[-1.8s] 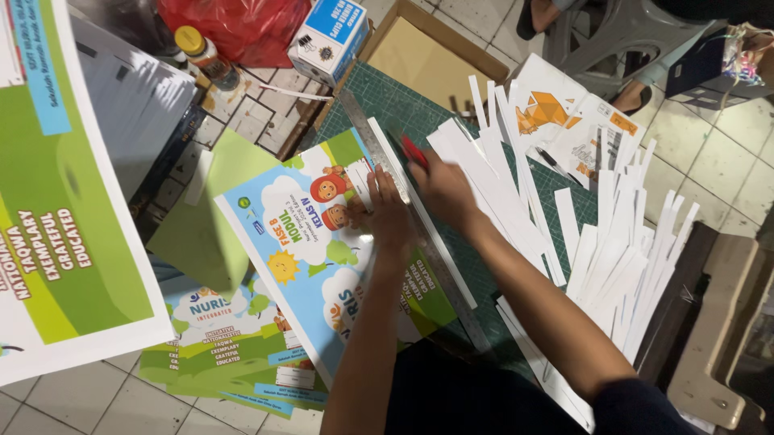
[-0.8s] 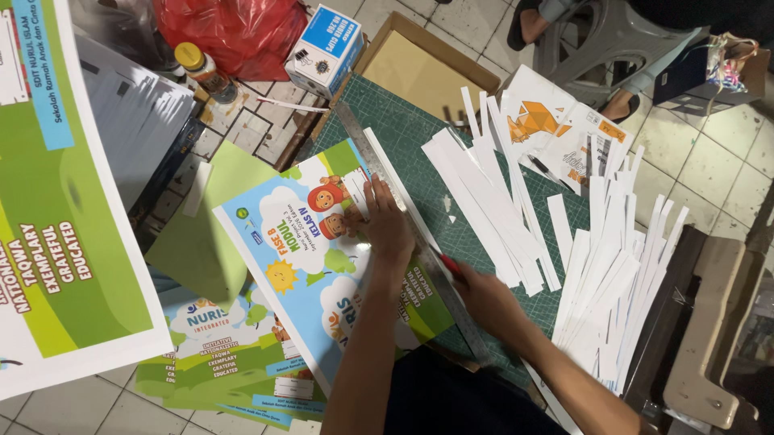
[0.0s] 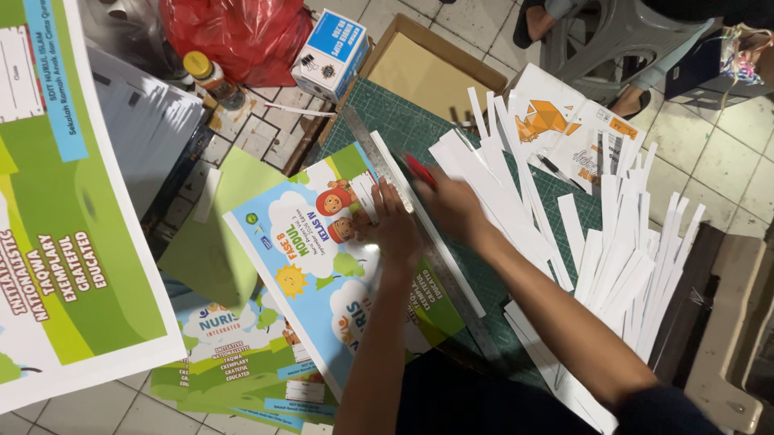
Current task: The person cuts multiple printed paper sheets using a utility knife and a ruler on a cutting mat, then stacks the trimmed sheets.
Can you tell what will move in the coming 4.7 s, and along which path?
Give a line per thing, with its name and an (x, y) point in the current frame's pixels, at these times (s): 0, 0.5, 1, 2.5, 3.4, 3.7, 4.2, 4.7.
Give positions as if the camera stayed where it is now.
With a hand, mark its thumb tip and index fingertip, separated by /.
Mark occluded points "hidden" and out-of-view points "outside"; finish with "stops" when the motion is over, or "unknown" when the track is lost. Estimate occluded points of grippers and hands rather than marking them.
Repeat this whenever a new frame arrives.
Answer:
red utility knife: (418, 169) (384, 146) (466, 272) (400, 174) (511, 345) (420, 164) (380, 142) (457, 266)
right hand: (421, 187)/(424, 174) (385, 161)/(392, 155) (472, 288)/(472, 279) (401, 188)/(408, 182) (516, 353)/(524, 351) (420, 180)/(426, 167) (380, 160)/(391, 155) (460, 278)/(462, 267)

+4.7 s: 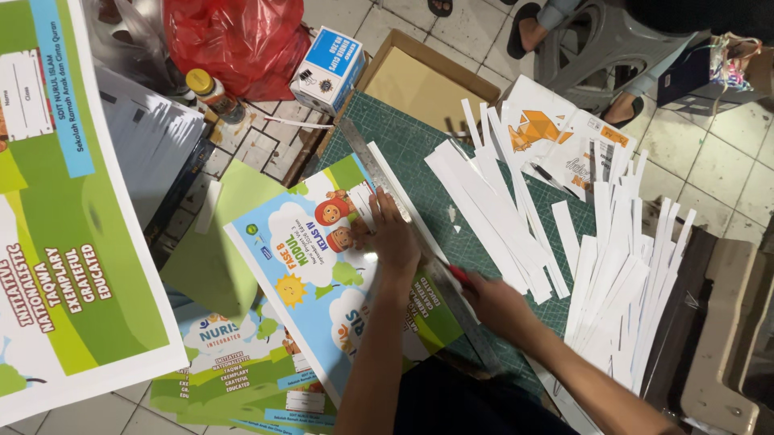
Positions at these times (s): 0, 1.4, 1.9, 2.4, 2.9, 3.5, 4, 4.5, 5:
red utility knife: (458, 275) (385, 170) (480, 319) (443, 225) (371, 153) (486, 332) (455, 260) (466, 252) (503, 261)
white paper edge strip: (426, 232) (426, 232) (426, 232) (426, 232) (426, 232) (426, 232) (432, 232) (445, 224) (479, 219)
left hand: (405, 230)/(386, 201) (401, 230)/(389, 200) (401, 233)/(381, 197) (401, 239)/(385, 204) (398, 231)/(387, 198) (399, 229)/(378, 195) (401, 226)/(376, 195) (407, 235)/(378, 191) (419, 251)/(377, 192)
right hand: (462, 287)/(464, 277) (386, 185)/(392, 178) (491, 341)/(491, 323) (443, 243)/(449, 225) (372, 171)/(379, 164) (494, 351)/(489, 319) (455, 276)/(455, 255) (468, 270)/(467, 262) (498, 286)/(527, 264)

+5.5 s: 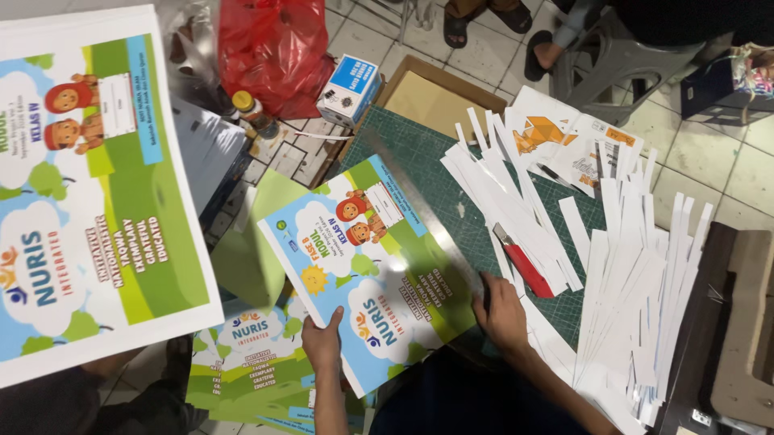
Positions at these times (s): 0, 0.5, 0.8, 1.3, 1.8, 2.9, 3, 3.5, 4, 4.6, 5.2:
steel ruler: (438, 230) (488, 238) stops
thin stack of printed cover sheets: (369, 273) (364, 288) (367, 284) (371, 280) (387, 262) (413, 207) (391, 227) (396, 266) (403, 197) (417, 214) (391, 220)
left hand: (340, 310)/(317, 312) (329, 325)/(328, 318) (325, 320)/(327, 313) (330, 310)/(322, 298) (328, 312)/(322, 283) (310, 290)/(294, 282) (318, 313)/(299, 297) (286, 318)/(265, 295) (302, 280)/(291, 261) (295, 300)/(286, 284) (301, 288)/(300, 291)
right hand: (475, 297)/(485, 272) (450, 282)/(461, 270) (458, 280)/(452, 281) (454, 280)/(457, 293) (475, 249)/(536, 188) (501, 230)/(510, 215) (477, 254)/(481, 231) (502, 239)/(505, 216) (486, 226)/(489, 230) (488, 261)/(490, 251) (480, 254)/(483, 257)

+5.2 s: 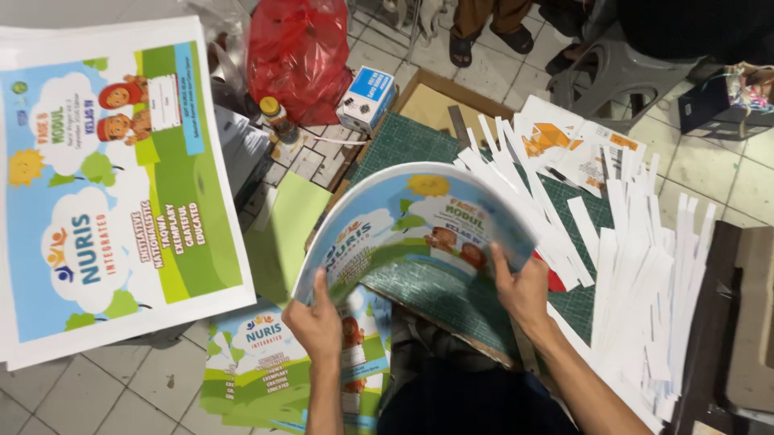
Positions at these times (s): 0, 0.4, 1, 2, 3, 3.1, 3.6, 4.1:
thin stack of printed cover sheets: (409, 215) (411, 211) (417, 244) (415, 246) (401, 263) (401, 266) (397, 265) (390, 266)
left hand: (321, 279)/(318, 283) (326, 271)/(322, 278) (309, 282)/(300, 277) (304, 293)/(296, 284) (365, 187)/(365, 165) (367, 189)/(368, 166) (366, 191)/(365, 170) (401, 202)/(404, 194)
right hand: (494, 249)/(495, 252) (492, 249)/(500, 242) (538, 242)/(534, 235) (519, 244)/(517, 235) (451, 332)/(455, 319) (448, 335)/(449, 332) (455, 338)/(456, 322) (452, 336)/(452, 324)

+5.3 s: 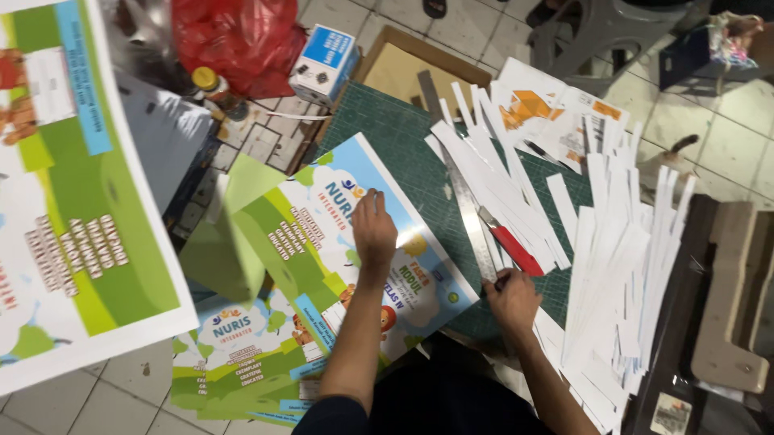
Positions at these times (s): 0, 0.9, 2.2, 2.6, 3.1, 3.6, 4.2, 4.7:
steel ruler: (468, 211) (398, 216) (397, 223) (396, 223) (393, 219) (394, 217) (396, 230) (393, 226)
right hand: (486, 281)/(501, 278) (450, 314)/(465, 286) (463, 326)/(472, 308) (463, 329)/(473, 310) (463, 328)/(474, 310) (462, 328)/(474, 311) (468, 331)/(470, 321) (466, 333)/(468, 318)

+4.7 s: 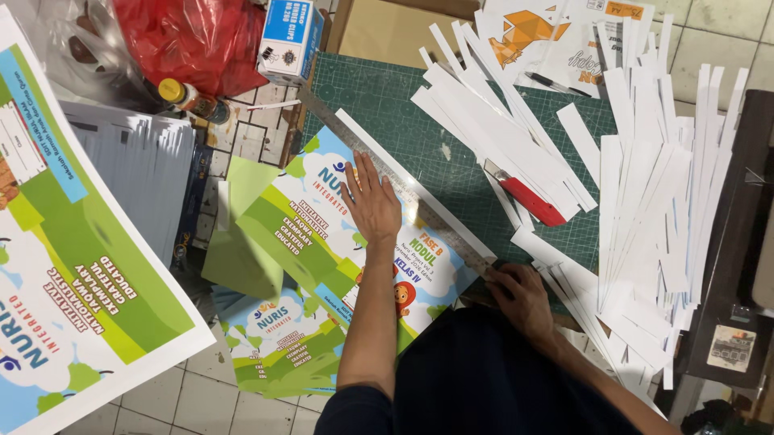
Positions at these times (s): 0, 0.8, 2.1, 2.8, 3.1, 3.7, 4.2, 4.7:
red utility knife: (527, 197) (527, 197) (527, 197) (527, 197) (527, 197) (512, 191) (436, 152) (348, 103)
left hand: (385, 178)/(364, 154) (385, 180)/(364, 155) (422, 218)/(368, 157) (424, 218)/(369, 160) (423, 217)/(365, 160) (420, 211)/(361, 154) (395, 179)/(367, 153) (393, 171)/(368, 143)
right hand: (490, 288)/(491, 272) (489, 290)/(487, 275) (495, 293)/(493, 278) (501, 291)/(498, 278) (499, 288)/(493, 273) (524, 213)/(532, 191) (446, 174)/(444, 159) (354, 113)/(363, 104)

